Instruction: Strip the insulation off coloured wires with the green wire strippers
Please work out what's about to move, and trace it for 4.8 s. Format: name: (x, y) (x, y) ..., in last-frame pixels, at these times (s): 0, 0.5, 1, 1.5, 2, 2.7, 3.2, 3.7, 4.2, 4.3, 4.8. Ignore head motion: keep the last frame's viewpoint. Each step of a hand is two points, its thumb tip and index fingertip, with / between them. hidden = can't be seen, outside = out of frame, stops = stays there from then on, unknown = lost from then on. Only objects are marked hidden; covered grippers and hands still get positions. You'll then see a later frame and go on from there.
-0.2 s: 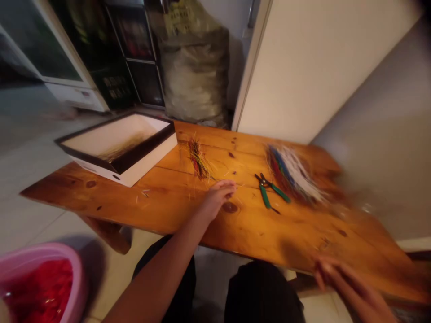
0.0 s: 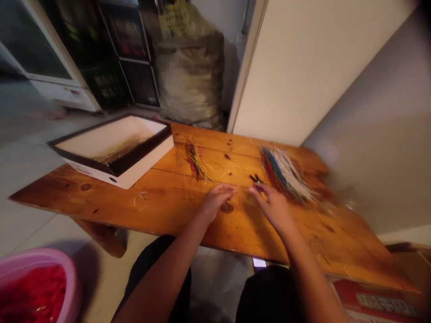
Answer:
green-handled wire strippers: (257, 181) (257, 181) (257, 181) (257, 181) (257, 181) (257, 181) (266, 186) (282, 190) (263, 205) (262, 205) (259, 207)
thin dark wire: (235, 188) (243, 192) (249, 194) (244, 193) (236, 193) (248, 195) (240, 191) (238, 189) (235, 187) (236, 186) (241, 189)
left hand: (237, 193)/(233, 190) (242, 191)/(240, 193) (246, 194)/(245, 196) (243, 194)/(242, 197) (234, 192)/(233, 195) (246, 194)/(248, 203) (240, 190)/(241, 197) (232, 193)/(235, 193) (233, 186)/(236, 189) (235, 186)/(236, 189) (238, 188)/(239, 192)
right hand: (254, 192)/(252, 191) (256, 187)/(253, 186) (260, 192)/(254, 187) (247, 193)/(242, 191) (265, 186)/(263, 183) (251, 189)/(252, 187) (259, 194)/(270, 189) (273, 190)/(273, 188) (252, 199)/(245, 206) (253, 200)/(245, 209) (254, 201)/(245, 210)

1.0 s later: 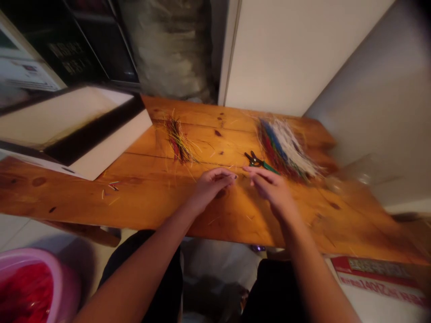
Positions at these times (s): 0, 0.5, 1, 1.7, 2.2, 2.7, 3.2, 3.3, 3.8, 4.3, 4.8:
green-handled wire strippers: (259, 163) (259, 163) (259, 163) (259, 163) (258, 166) (278, 168) (248, 190) (247, 191) (246, 193) stops
thin dark wire: (239, 176) (233, 176) (224, 176) (238, 177) (229, 174) (225, 171) (221, 169) (224, 167) (229, 171) (226, 168) (223, 164)
left hand: (235, 176)/(234, 179) (232, 177)/(230, 181) (222, 175)/(221, 178) (236, 176)/(239, 187) (228, 172)/(231, 180) (219, 177)/(223, 176) (219, 168)/(222, 171) (222, 168)/(223, 171) (225, 170)/(228, 174) (224, 171)/(229, 175) (222, 167)/(226, 172)
right hand: (253, 173)/(245, 167) (236, 176)/(230, 174) (259, 165)/(257, 161) (242, 170)/(244, 167) (253, 175)/(266, 167) (269, 169)/(269, 166) (242, 183)/(235, 191) (243, 184)/(235, 194) (245, 185)/(236, 195) (244, 190)/(240, 204) (237, 190)/(240, 204)

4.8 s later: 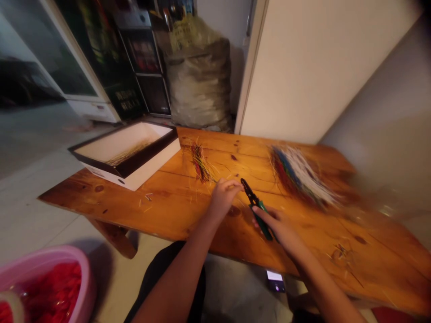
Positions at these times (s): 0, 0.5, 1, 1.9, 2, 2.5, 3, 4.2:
green-handled wire strippers: (257, 206) (260, 205) (262, 205) (261, 206) (260, 205) (329, 189) (273, 197) (279, 200)
thin dark wire: (240, 184) (240, 183) (241, 183) (238, 176) (237, 177) (206, 197) (223, 197) hidden
left hand: (240, 186)/(243, 190) (238, 180)/(233, 192) (239, 181)/(233, 192) (237, 179)/(235, 187) (234, 177)/(234, 186) (208, 174)/(206, 186) (217, 174)/(216, 185) (290, 251)/(278, 260)
right hand: (253, 207)/(255, 220) (256, 203)/(256, 218) (258, 205)/(254, 217) (253, 205)/(259, 220) (253, 205)/(258, 220) (308, 185)/(305, 194) (267, 202)/(280, 198) (301, 189)/(299, 193)

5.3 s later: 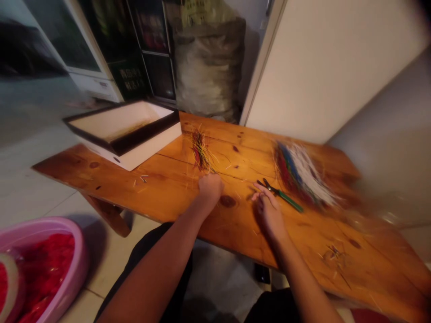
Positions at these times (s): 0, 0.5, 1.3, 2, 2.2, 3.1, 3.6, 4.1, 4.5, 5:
thin yellow wire: hidden hidden (242, 180) (245, 188) (246, 188) (245, 189) (249, 190) (252, 196) (253, 195) (252, 190)
left hand: (219, 182)/(217, 184) (217, 183)/(218, 179) (239, 183)/(240, 183) (247, 189)/(239, 185) (246, 189)/(240, 186) (246, 190)/(239, 187) (250, 192)/(247, 186) (253, 199)/(254, 195) (255, 195)/(252, 195) (251, 186)/(249, 188)

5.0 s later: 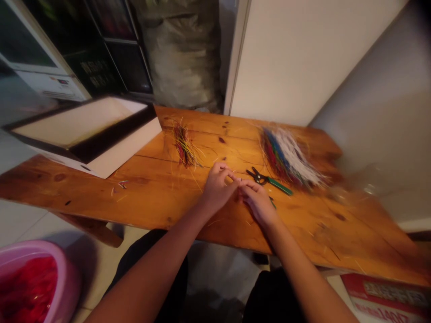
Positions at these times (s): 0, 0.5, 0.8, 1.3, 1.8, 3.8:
thin yellow wire: (239, 183) (245, 186) (246, 190) (241, 185) (237, 181) (236, 180)
left hand: (238, 178)/(236, 181) (246, 184)/(249, 186) (249, 187)/(247, 190) (243, 180)/(243, 184) (236, 176)/(230, 185) unknown
right hand: (240, 186)/(239, 188) (245, 189)/(243, 187) (244, 195)/(246, 197) (243, 188)/(242, 189) (238, 186)/(238, 187) (238, 182)/(236, 185)

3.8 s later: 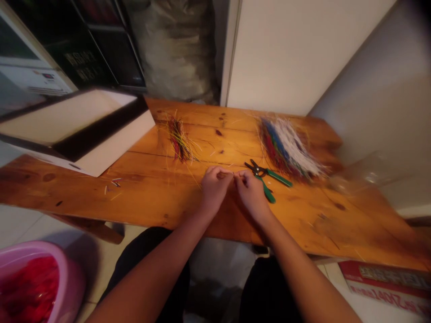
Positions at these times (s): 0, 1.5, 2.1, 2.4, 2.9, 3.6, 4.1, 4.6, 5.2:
thin yellow wire: (234, 174) (235, 173) (224, 168) (225, 170) (224, 167) (230, 174) (229, 171) (232, 169) (234, 173)
right hand: (236, 175)/(234, 179) (235, 172)/(251, 182) (225, 169)/(229, 177) (227, 174)/(226, 175) (227, 171)/(229, 176) (230, 176)/(234, 180) (230, 174)/(232, 179) (234, 172)/(238, 179) (235, 174)/(243, 182)

